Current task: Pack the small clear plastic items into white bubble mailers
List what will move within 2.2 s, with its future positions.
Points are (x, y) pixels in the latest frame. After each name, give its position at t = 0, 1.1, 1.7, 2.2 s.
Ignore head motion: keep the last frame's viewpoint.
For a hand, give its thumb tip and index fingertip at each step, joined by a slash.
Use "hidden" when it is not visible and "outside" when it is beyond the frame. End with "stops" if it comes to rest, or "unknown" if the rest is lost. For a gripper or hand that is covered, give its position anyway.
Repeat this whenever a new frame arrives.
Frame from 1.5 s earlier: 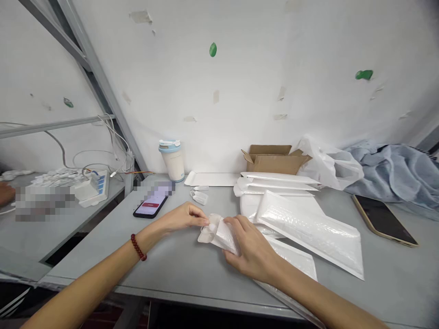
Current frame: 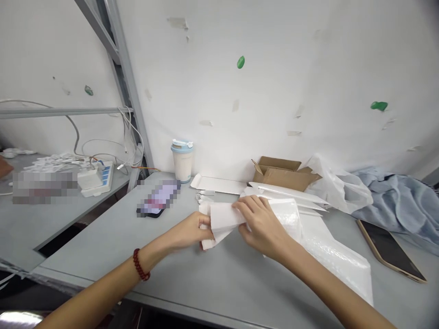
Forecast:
white bubble mailer: (254, 222) (267, 221) (275, 226) (299, 230)
left hand: (216, 239)/(215, 243) (218, 223)/(226, 216) (235, 220)/(230, 233) (257, 233)/(250, 234)
right hand: (247, 221)/(233, 211) (248, 228)/(233, 215) (250, 222)/(243, 212) (258, 215)/(257, 216)

